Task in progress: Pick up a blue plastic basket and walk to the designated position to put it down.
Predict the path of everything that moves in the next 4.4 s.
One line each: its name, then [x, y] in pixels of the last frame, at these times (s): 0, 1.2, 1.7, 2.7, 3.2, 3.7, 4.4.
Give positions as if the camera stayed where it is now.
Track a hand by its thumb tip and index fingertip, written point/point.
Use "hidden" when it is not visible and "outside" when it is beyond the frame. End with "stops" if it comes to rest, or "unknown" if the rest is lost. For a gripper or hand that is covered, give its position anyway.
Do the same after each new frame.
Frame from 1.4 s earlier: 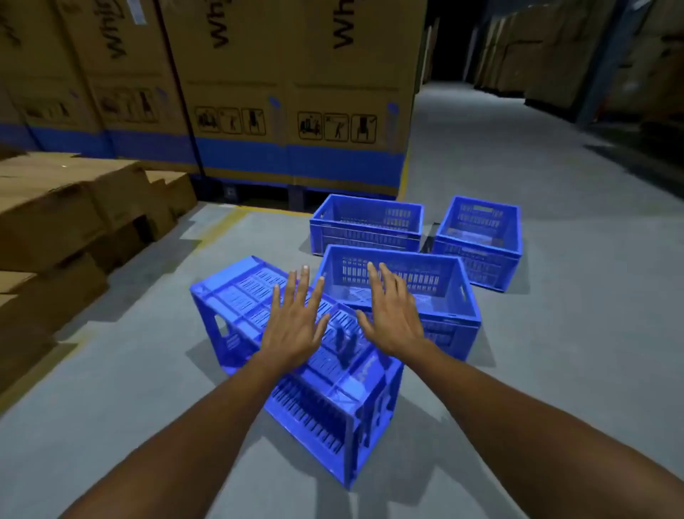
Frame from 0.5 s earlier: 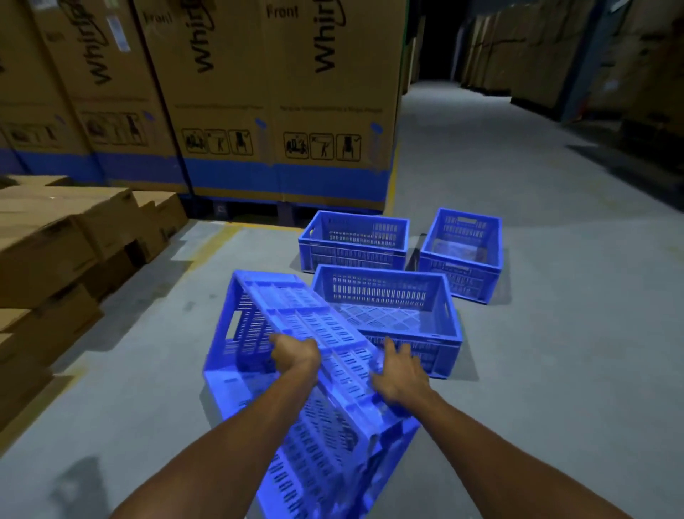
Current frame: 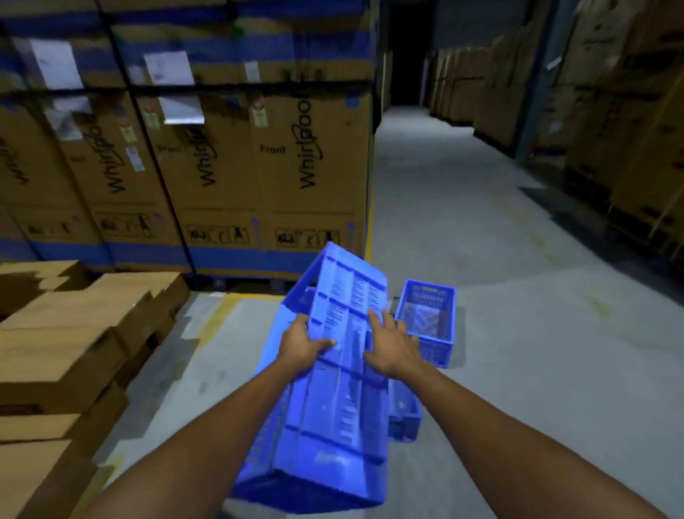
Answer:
blue plastic basket: [326, 380] outside outside outside outside outside outside
left hand: [336, 345]/[318, 332] outside outside outside outside outside outside
right hand: [366, 351]/[372, 307] outside outside outside outside outside outside

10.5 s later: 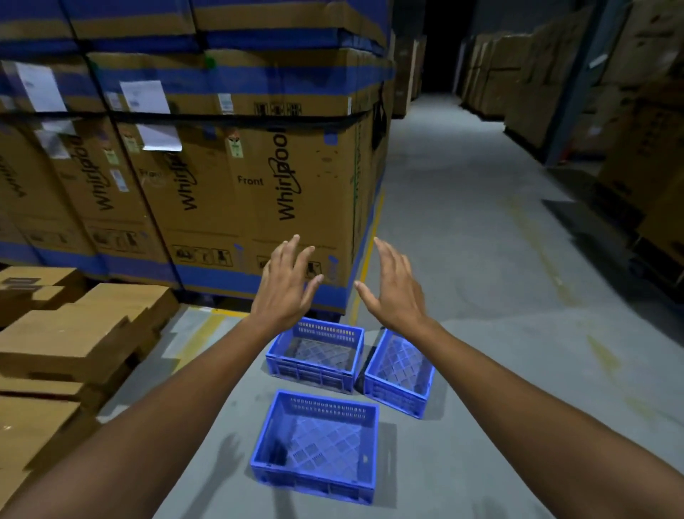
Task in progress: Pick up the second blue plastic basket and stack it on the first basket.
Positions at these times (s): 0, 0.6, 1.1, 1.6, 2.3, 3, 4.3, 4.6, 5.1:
blue plastic basket: [317, 445] [317, 445] [317, 445] [318, 447] [320, 437] [309, 326] outside outside outside
left hand: [320, 276]/[309, 250] [317, 341]/[313, 321] [325, 444]/[319, 423] [318, 480]/[322, 469] [316, 458]/[320, 455] [302, 339]/[315, 329] outside outside outside
right hand: [357, 281]/[379, 239] [320, 353]/[333, 323] [326, 451]/[335, 421] [346, 485]/[347, 478] [354, 467]/[350, 463] [345, 356]/[354, 335] outside outside outside

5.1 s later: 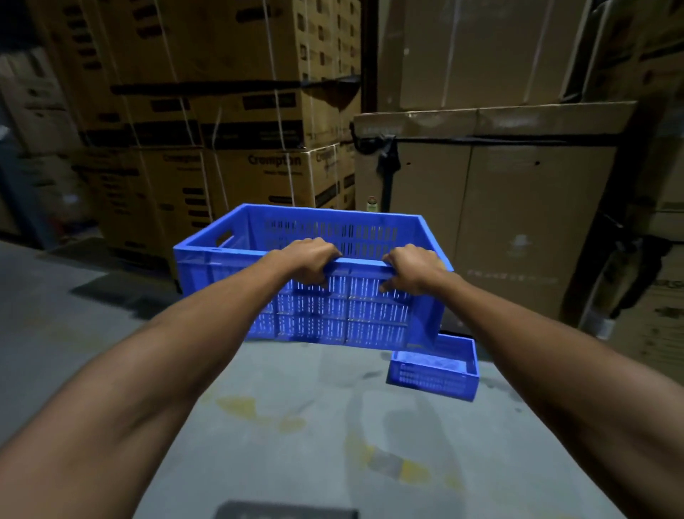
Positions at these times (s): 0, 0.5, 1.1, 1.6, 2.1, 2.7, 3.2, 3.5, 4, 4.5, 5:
blue plastic basket: [315, 276] [360, 227] [368, 256] [372, 308] [371, 329] [377, 328] [395, 332] [408, 333] [424, 336] [436, 339] [439, 340]
left hand: [326, 286]/[330, 271] [386, 245]/[382, 231] [376, 269]/[375, 264] [380, 320]/[380, 315] [378, 340]/[380, 335] [383, 338]/[385, 335] [404, 342]/[404, 338] [417, 344]/[418, 340] [433, 347]/[435, 344] [446, 349]/[449, 346] [434, 339]/[431, 336]
right hand: [378, 290]/[391, 276] [398, 239]/[403, 233] [395, 267]/[398, 263] [394, 321]/[398, 317] [391, 341]/[396, 338] [397, 339]/[403, 337] [417, 343]/[420, 341] [430, 346]/[434, 343] [448, 350]/[452, 347] [462, 353]/[466, 350] [449, 343]/[456, 343]

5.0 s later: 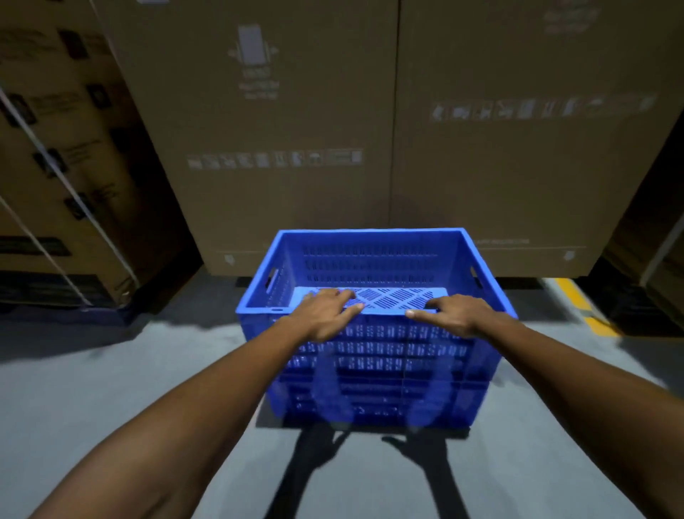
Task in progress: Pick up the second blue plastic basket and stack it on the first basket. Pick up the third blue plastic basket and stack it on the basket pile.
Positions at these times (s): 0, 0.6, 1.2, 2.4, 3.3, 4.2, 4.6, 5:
left hand: [358, 306]/[352, 296] [287, 295]/[281, 275] [347, 314]/[340, 280] unknown
right hand: [404, 311]/[422, 306] [287, 334]/[289, 283] [354, 341]/[364, 289] unknown

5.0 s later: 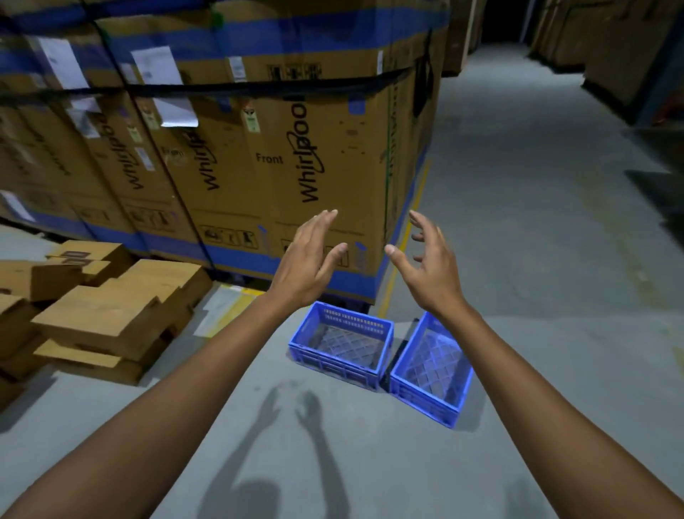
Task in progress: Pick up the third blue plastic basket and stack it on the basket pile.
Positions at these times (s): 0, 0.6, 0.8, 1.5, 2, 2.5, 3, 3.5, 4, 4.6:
blue plastic basket: [342, 344] [342, 344] [342, 344] [342, 344] [340, 349] [328, 369] [312, 290] [311, 227] [388, 220] [633, 273]
left hand: [342, 242]/[333, 210] [299, 257]/[298, 241] [307, 288]/[306, 275] [334, 356]/[332, 334] [323, 355]/[325, 353] [310, 368]/[313, 368] [287, 292]/[296, 287] [302, 244]/[310, 229] [388, 216]/[400, 200] [651, 265]/[670, 250]
right hand: [389, 244]/[410, 212] [324, 252]/[345, 237] [323, 285]/[341, 271] [334, 361]/[346, 341] [352, 366]/[353, 362] [345, 384]/[346, 380] [332, 309]/[333, 304] [326, 247]/[336, 235] [409, 231]/[447, 228] outside

